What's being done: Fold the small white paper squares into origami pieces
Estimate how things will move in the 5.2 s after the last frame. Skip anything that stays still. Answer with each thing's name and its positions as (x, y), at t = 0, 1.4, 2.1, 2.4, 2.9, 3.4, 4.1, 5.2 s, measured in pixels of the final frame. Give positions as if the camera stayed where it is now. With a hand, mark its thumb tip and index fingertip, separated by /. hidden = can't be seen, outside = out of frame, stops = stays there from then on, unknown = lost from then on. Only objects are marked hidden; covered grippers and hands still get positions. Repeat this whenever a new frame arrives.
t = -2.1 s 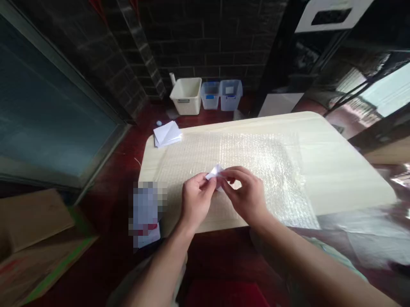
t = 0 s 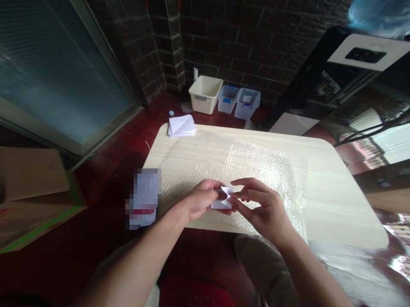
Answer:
small folded white paper: (224, 198) (224, 180) (228, 186) (230, 187) (229, 187) (226, 189) (233, 186) (229, 184)
left hand: (234, 198)/(232, 194) (230, 179)/(227, 177) (236, 183)/(232, 185) (237, 184)/(237, 188) (239, 186)/(237, 190) (237, 191)/(237, 187) (229, 178)/(234, 185) (231, 186)/(235, 183)
right hand: (233, 199)/(228, 198) (240, 185)/(238, 198) (239, 185)/(240, 198) (243, 182)/(242, 195) (236, 191)/(240, 198) (230, 198)/(228, 182) (233, 191)/(242, 191) (232, 188)/(224, 189)

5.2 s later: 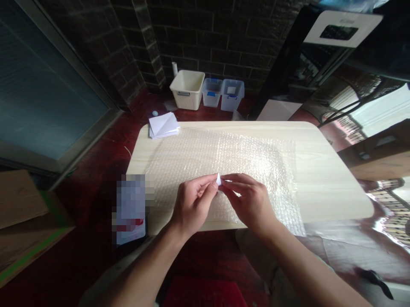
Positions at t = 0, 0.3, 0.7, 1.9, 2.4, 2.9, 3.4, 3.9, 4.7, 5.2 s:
small folded white paper: (218, 181) (215, 184) (227, 181) (216, 184) (221, 179) (231, 184) (223, 186) (221, 185) (224, 184) (220, 186)
left hand: (220, 184)/(224, 179) (210, 174)/(218, 174) (223, 177)/(229, 178) (229, 189)/(225, 190) (220, 173)/(228, 179) (230, 192)/(232, 199) (228, 185)/(227, 198) (223, 180)/(227, 195) (228, 180)/(234, 182) (230, 185)/(233, 186)
right hand: (222, 184)/(214, 187) (220, 185)/(213, 186) (231, 182)/(231, 185) (229, 192)/(228, 189) (234, 188)/(234, 185) (242, 186)/(248, 194) (234, 191)/(232, 187) (231, 191)/(230, 190) (237, 183)/(238, 187) (231, 189)/(232, 189)

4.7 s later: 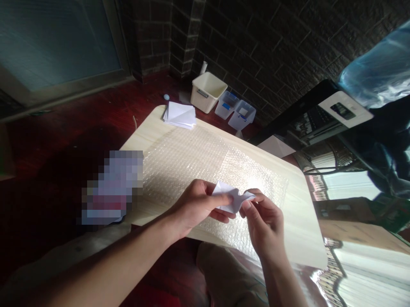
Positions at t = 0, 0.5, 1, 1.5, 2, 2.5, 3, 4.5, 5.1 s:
small folded white paper: (231, 198) (225, 198) (230, 197) (227, 201) (227, 197) (228, 199) (232, 203) (237, 200) (242, 203)
left hand: (241, 197)/(239, 200) (240, 202)/(236, 202) (231, 196)/(218, 180) (235, 193)/(230, 203) (233, 192)/(230, 194) (233, 186)/(231, 192) (237, 194)/(233, 194) (242, 196)/(233, 202) (247, 197)/(233, 202)
right hand: (244, 202)/(244, 206) (235, 205)/(237, 206) (235, 201)/(235, 205) (231, 203)/(229, 206) (225, 206)/(228, 192) (239, 196)/(236, 185) (240, 198)/(241, 202) (240, 206)/(240, 201) (246, 203)/(248, 206)

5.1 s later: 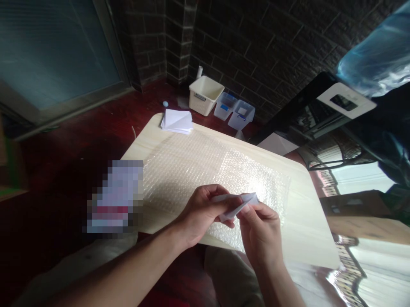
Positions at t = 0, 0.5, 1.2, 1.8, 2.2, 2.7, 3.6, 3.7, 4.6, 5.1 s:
small folded white paper: (238, 205) (237, 196) (237, 203) (232, 205) (231, 202) (228, 201) (229, 195) (224, 200) (212, 188) (201, 188)
left hand: (243, 199)/(231, 204) (239, 195)/(223, 195) (242, 202)/(229, 207) (239, 200)/(231, 205) (234, 200)/(223, 197) (237, 199)/(222, 192) (229, 192)/(221, 197) (230, 195)/(223, 200) (218, 186)/(209, 184) (210, 185)/(206, 189)
right hand: (242, 205)/(245, 207) (244, 202)/(235, 205) (235, 211)/(234, 214) (234, 207)/(235, 207) (235, 204)/(235, 204) (235, 205)/(235, 207) (236, 197)/(233, 213) (228, 198)/(231, 216) (211, 194)/(209, 193) (202, 193)/(204, 184)

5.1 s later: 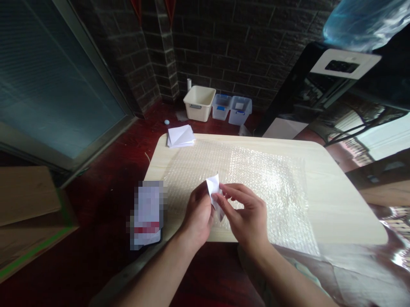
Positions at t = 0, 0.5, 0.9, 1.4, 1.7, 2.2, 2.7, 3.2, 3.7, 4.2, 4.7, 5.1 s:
small folded white paper: (214, 191) (224, 183) (224, 188) (225, 186) (228, 199) (231, 201) (231, 212) (224, 215) (222, 220) (216, 221) (211, 209) (224, 198)
left hand: (222, 186)/(219, 190) (214, 177)/(220, 178) (218, 182)/(219, 182) (223, 181)/(225, 183) (224, 185)/(226, 189) (229, 186)/(229, 193) (228, 184)/(224, 200) (230, 181)/(232, 182) (224, 192)/(225, 197) (222, 184)/(224, 195) (214, 177)/(214, 184) (228, 192)/(231, 194)
right hand: (216, 195)/(216, 187) (226, 188)/(224, 179) (221, 191)/(219, 184) (224, 187)/(225, 177) (229, 187)/(223, 183) (229, 189)/(226, 182) (227, 194)/(229, 201) (224, 194)/(225, 206) (220, 206)/(224, 218) (216, 197)/(220, 212) (210, 195)/(219, 215) (227, 184)/(231, 204)

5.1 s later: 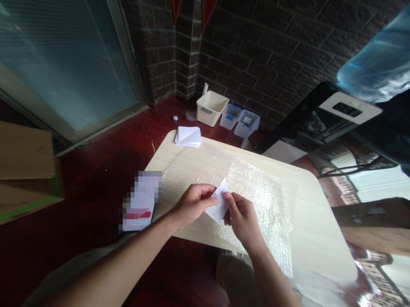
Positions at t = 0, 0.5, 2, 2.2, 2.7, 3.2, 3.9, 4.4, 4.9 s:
small folded white paper: (219, 203) (211, 206) (211, 211) (211, 211) (213, 214) (213, 204) (214, 207) (219, 198) (220, 195)
left hand: (224, 199)/(226, 201) (217, 196)/(218, 201) (219, 198)/(219, 200) (219, 197)/(220, 203) (222, 200)/(222, 208) (216, 193)/(218, 199) (216, 198)/(216, 200) (219, 193)/(217, 200) (220, 200)/(220, 202)
right hand: (225, 191)/(224, 210) (217, 201)/(214, 193) (226, 197)/(222, 193) (220, 198)/(219, 200) (226, 194)/(224, 210) (229, 191)/(222, 192) (220, 201)/(223, 190) (224, 197)/(223, 194) (219, 200)/(220, 190)

